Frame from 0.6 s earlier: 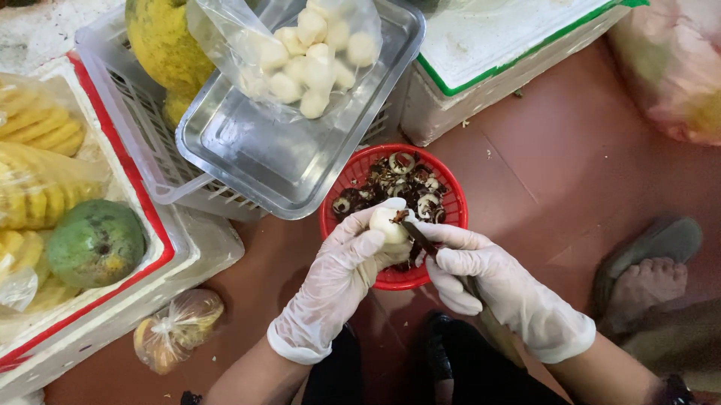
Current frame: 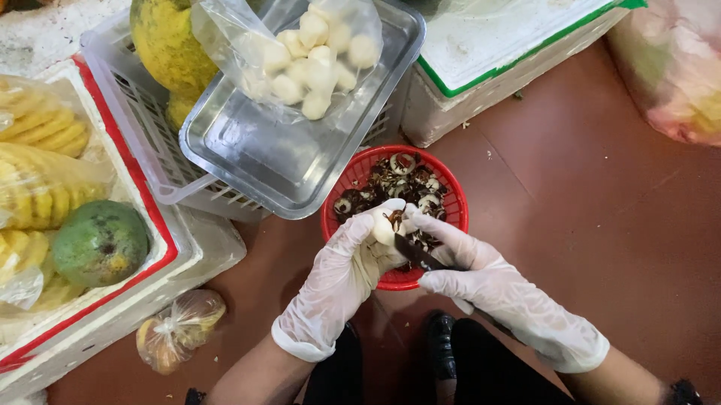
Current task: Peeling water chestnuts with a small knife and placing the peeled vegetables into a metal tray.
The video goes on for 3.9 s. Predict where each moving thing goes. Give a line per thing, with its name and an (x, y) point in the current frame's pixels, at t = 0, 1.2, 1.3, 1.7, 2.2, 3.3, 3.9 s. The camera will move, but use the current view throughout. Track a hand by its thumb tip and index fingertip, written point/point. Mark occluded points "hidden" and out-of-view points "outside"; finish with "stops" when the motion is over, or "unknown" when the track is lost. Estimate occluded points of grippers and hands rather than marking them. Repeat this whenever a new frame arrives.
white water chestnut: (385, 228) (388, 226) (389, 227) (387, 232) (392, 236) (393, 242) (391, 227)
small dark-bladed knife: (457, 288) (468, 290) (471, 291) (476, 283) (467, 283) (475, 288) (462, 287)
left hand: (366, 219)/(393, 205) (377, 228)/(388, 197) (376, 226)/(392, 197) (363, 218)/(396, 207) (375, 227)/(398, 221) (382, 230)/(400, 213) (389, 244)/(400, 199)
right hand: (422, 283)/(409, 214) (428, 268)/(408, 229) (432, 267)/(404, 227) (439, 271)/(424, 212) (430, 294)/(412, 237) (447, 272)/(425, 232) (424, 285)/(408, 216)

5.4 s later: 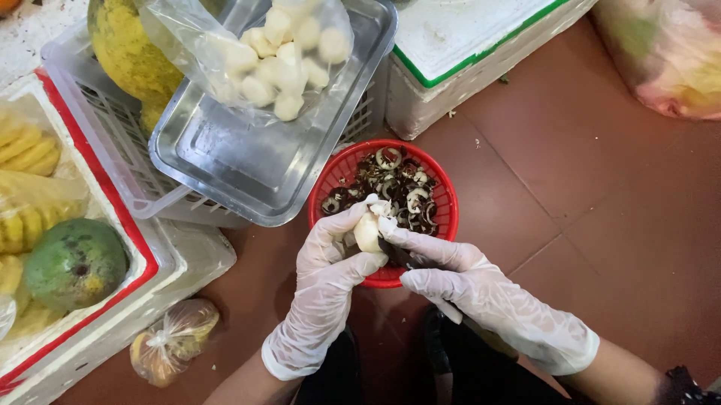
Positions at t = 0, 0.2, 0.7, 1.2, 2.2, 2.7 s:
white water chestnut: (370, 232) (374, 232) (362, 223) (365, 225) (370, 218) (351, 223)
small dark-bladed knife: (444, 287) (447, 289) (445, 286) (452, 291) (454, 280) (463, 275)
left hand: (382, 259)/(363, 211) (379, 258)/(366, 202) (365, 245)/(361, 191) (370, 250)/(362, 192) (365, 239)/(365, 186) (330, 225)/(363, 186)
right hand: (406, 281)/(382, 231) (419, 277)/(387, 223) (405, 285)/(389, 220) (412, 281)/(393, 223) (418, 265)/(402, 202) (426, 241)/(416, 198)

